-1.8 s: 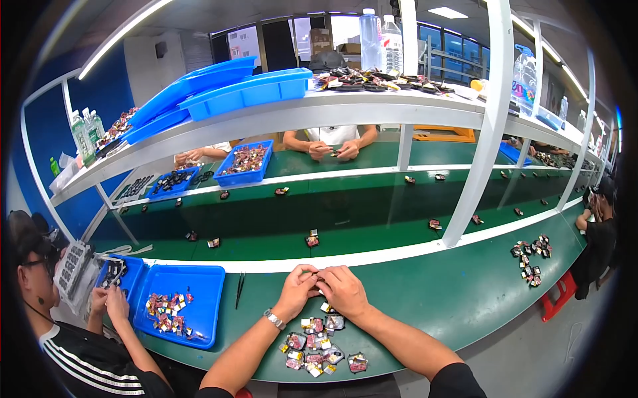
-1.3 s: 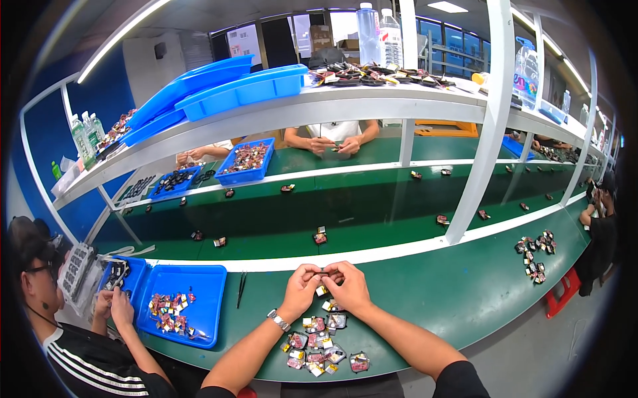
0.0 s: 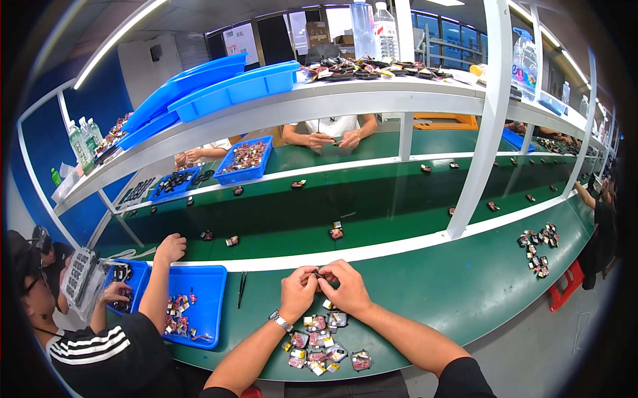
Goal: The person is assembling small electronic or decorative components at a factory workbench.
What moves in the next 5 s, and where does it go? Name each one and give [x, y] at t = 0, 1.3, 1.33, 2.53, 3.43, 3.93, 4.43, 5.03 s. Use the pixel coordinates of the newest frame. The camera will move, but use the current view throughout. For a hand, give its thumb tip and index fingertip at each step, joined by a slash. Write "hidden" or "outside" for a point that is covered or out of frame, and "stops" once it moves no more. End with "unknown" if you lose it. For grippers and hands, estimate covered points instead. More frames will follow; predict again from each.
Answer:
small black module with circuit board and battery: [323, 276] [321, 274] [321, 274] [324, 273] [371, 33] hidden hidden hidden
small black module with circuit board and battery: [336, 232] [336, 232] [336, 232] [336, 232] [336, 232] [336, 232] [302, 259] [285, 278]
left hand: [314, 274]/[315, 270] [316, 275]/[318, 266] [316, 275]/[317, 266] [316, 276]/[316, 264] [325, 276]/[329, 270] [326, 276]/[331, 272] [314, 267]/[321, 264] [320, 277]/[328, 265]
right hand: [322, 280]/[323, 272] [329, 279]/[326, 269] [330, 278]/[326, 269] [328, 280]/[325, 273] [385, 26]/[395, 21] [401, 228]/[411, 219] [353, 261]/[355, 230] [328, 278]/[326, 266]

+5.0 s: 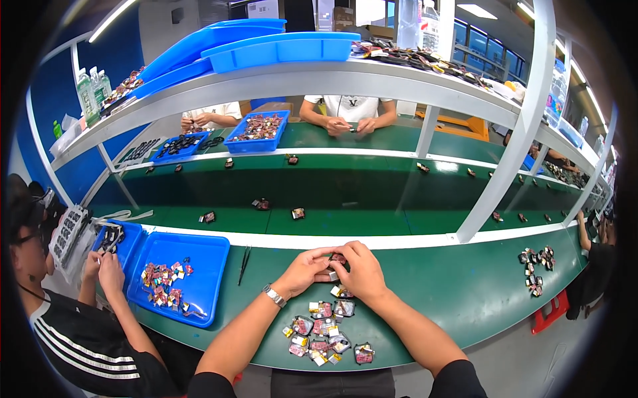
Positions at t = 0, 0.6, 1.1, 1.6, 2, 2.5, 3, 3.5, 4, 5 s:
small black module with circuit board and battery: [337, 262] [330, 265] [331, 262] [340, 260] [345, 262] [361, 257] [364, 258] [366, 259] [372, 257] [365, 254]
right hand: [337, 263]/[338, 251] [341, 266]/[336, 253] [344, 269]/[341, 263] [341, 267]/[339, 263] [342, 272]/[339, 268] [336, 270]/[336, 265] [337, 271]/[336, 265] stops

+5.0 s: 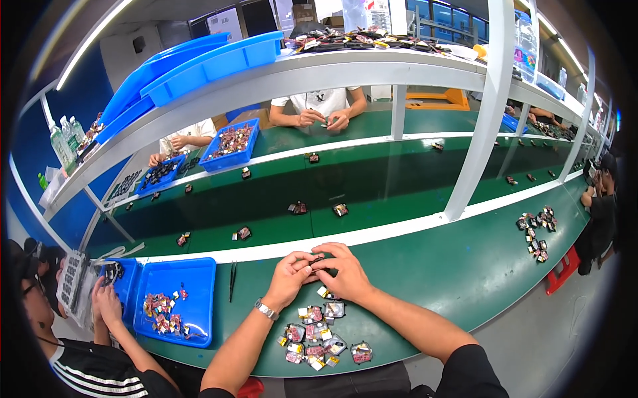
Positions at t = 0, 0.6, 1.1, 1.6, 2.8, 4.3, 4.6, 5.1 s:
right hand: [320, 271]/[316, 265] [322, 269]/[318, 262] [320, 266]/[318, 257] [321, 264]/[322, 255] [326, 271]/[320, 246] [325, 272]/[321, 264] [323, 270]/[320, 265] [323, 275]/[322, 271]

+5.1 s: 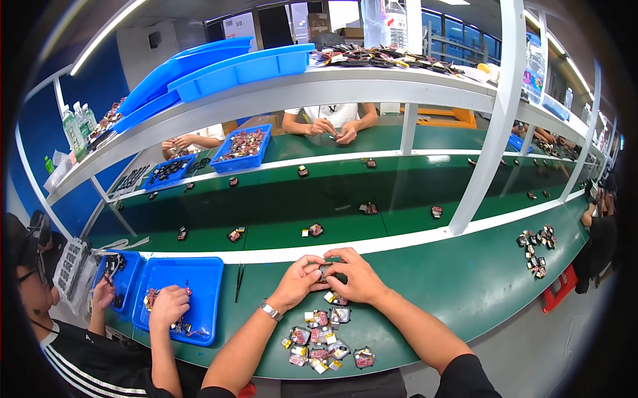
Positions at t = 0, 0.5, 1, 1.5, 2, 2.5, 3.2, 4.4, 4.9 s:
small black module with circuit board and battery: [326, 271] [327, 270] [325, 270] [325, 267] [324, 267] [324, 267] [322, 267] [327, 270] [405, 218]
left hand: [321, 272]/[324, 262] [316, 270]/[319, 261] [314, 271]/[316, 263] [313, 271]/[314, 263] [310, 272]/[309, 263] [307, 270]/[305, 261] [314, 268]/[315, 258] [319, 268]/[320, 260] [322, 268]/[326, 258]
right hand: [331, 281]/[329, 277] [326, 276]/[324, 272] [323, 279]/[318, 272] [323, 276]/[319, 270] [323, 276]/[320, 272] [323, 277]/[319, 269] [325, 272]/[326, 266] [329, 267]/[329, 256] [403, 214]/[409, 209]

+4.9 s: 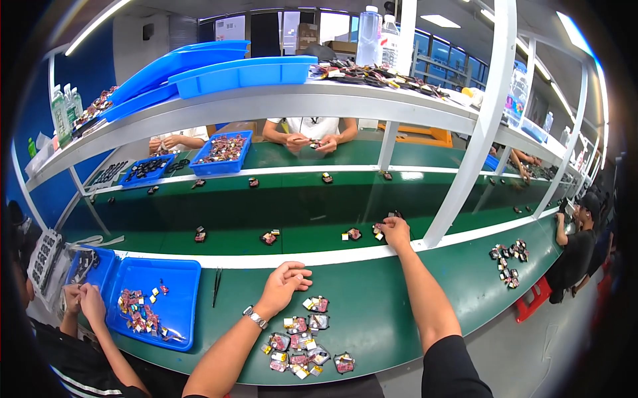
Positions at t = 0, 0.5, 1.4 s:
small black module with circuit board and battery: [395, 214] [395, 214] [349, 271]
right hand: [378, 226]/[384, 221] [374, 226]/[380, 224] [346, 280]/[347, 258]

